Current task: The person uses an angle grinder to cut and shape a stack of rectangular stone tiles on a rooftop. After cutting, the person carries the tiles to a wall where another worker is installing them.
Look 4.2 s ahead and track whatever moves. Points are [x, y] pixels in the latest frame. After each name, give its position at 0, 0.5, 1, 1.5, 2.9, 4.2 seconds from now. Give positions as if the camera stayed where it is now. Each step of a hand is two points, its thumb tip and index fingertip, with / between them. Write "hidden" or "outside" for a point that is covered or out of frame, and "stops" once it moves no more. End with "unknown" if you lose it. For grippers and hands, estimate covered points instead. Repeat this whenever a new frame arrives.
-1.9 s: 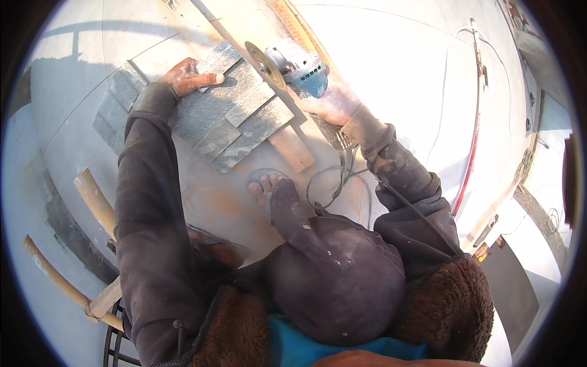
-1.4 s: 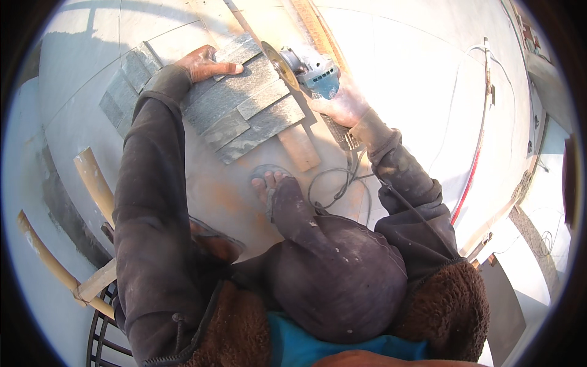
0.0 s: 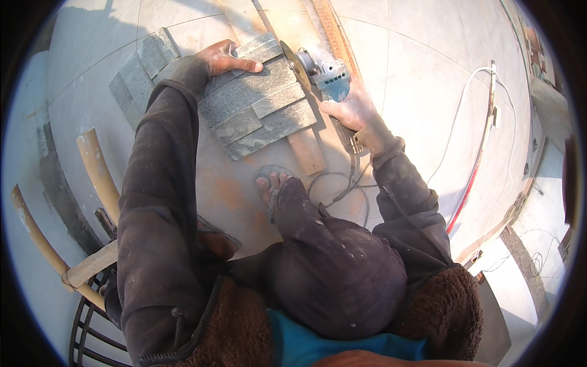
blue angle grinder with yellow disc: [333, 84] [337, 92] [333, 86] [332, 85] [342, 87] [375, 126]
left hand: [258, 71]/[237, 51] [260, 71]/[238, 50] [259, 71]/[238, 50] [259, 71]/[238, 49] [260, 72]/[236, 49] [362, 187]/[351, 154]
right hand: [321, 105]/[327, 73] [325, 110]/[329, 77] [323, 106]/[328, 72] [323, 104]/[327, 72] [331, 108]/[337, 83] [370, 124]/[358, 113]

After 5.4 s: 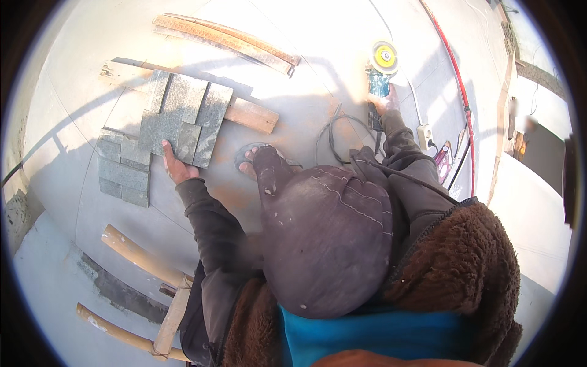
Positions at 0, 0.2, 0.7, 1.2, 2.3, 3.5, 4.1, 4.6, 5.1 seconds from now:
blue angle grinder with yellow disc: [379, 83] [379, 86] [380, 94] [377, 96] [377, 94] [383, 97] [381, 91] [381, 96] [369, 92]
grey stacked-stone tile: [185, 117] [184, 119] [186, 118] [189, 114] [130, 167] [128, 165] [121, 164] [124, 162] [131, 165]
left hand: [162, 141]/[168, 139] [164, 141]/[170, 137] [165, 136]/[175, 131] [171, 128]/[176, 132] [127, 185]/[154, 167] [138, 177]/[151, 163] [135, 177]/[149, 165] [137, 174]/[157, 168] [127, 193]/[135, 211]
right hand: [367, 96]/[377, 83] [368, 102]/[379, 87] [370, 113]/[379, 93] [373, 111]/[383, 91] [379, 109]/[389, 93] [363, 115]/[376, 98] [365, 112]/[379, 95] [367, 114]/[385, 96] [367, 106]/[386, 90]

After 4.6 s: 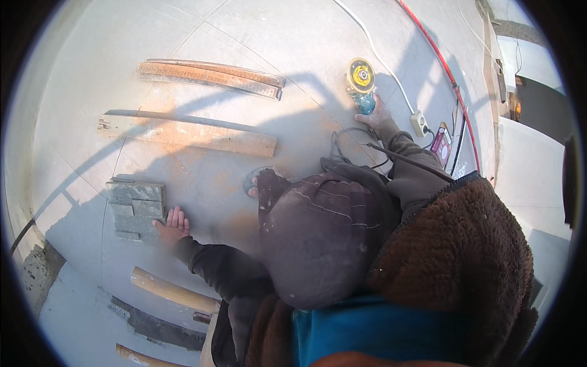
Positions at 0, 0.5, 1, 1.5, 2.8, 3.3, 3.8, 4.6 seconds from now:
blue angle grinder with yellow disc: [364, 98] [359, 96] hidden hidden [390, 68] stops
left hand: [152, 220]/[170, 211] [145, 240]/[156, 255] [152, 224]/[161, 241] [148, 231]/[161, 239] unknown
right hand: [356, 116]/[369, 94] [354, 110]/[368, 90] [146, 195]/[148, 166] [143, 204]/[143, 170] unknown

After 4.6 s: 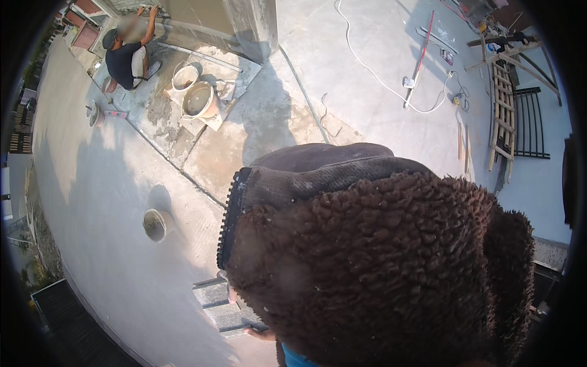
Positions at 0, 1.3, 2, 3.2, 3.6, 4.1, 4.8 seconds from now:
grey stacked-stone tile: [225, 306] [72, 159] [66, 123] [71, 94] [73, 90] [72, 91] [73, 95]
right hand: [232, 284]/[225, 263] [62, 142]/[73, 140] [62, 110]/[72, 110] [67, 86]/[74, 86] [69, 83]/[76, 84] [66, 82]/[74, 85] [69, 88]/[76, 90]

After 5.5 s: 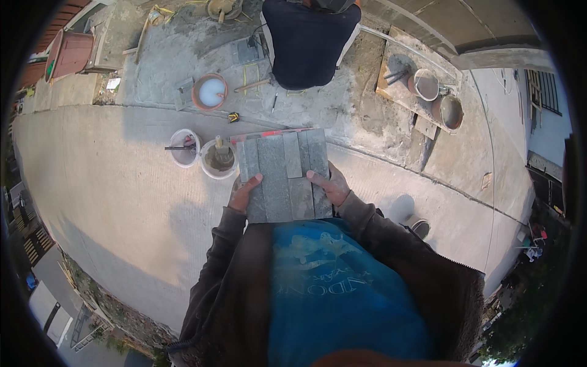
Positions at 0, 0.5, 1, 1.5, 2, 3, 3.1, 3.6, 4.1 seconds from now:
grey stacked-stone tile: [284, 176] [304, 178] [275, 171] [273, 117] [261, 104] [254, 102] stops
left hand: [258, 178]/[259, 169] [286, 174]/[279, 170] [253, 171]/[251, 171] [257, 127]/[256, 130] [255, 108]/[257, 112] [259, 114]/[258, 120] [268, 125]/[265, 128] [272, 198]/[270, 194] [238, 198]/[240, 191]
right hand: [307, 175]/[309, 162] [313, 167]/[316, 159] [278, 155]/[283, 152] [268, 104]/[274, 96] [249, 92]/[250, 83] [251, 91]/[249, 79] [255, 95]/[250, 84] [333, 147]/[346, 150] [313, 194]/[327, 184]

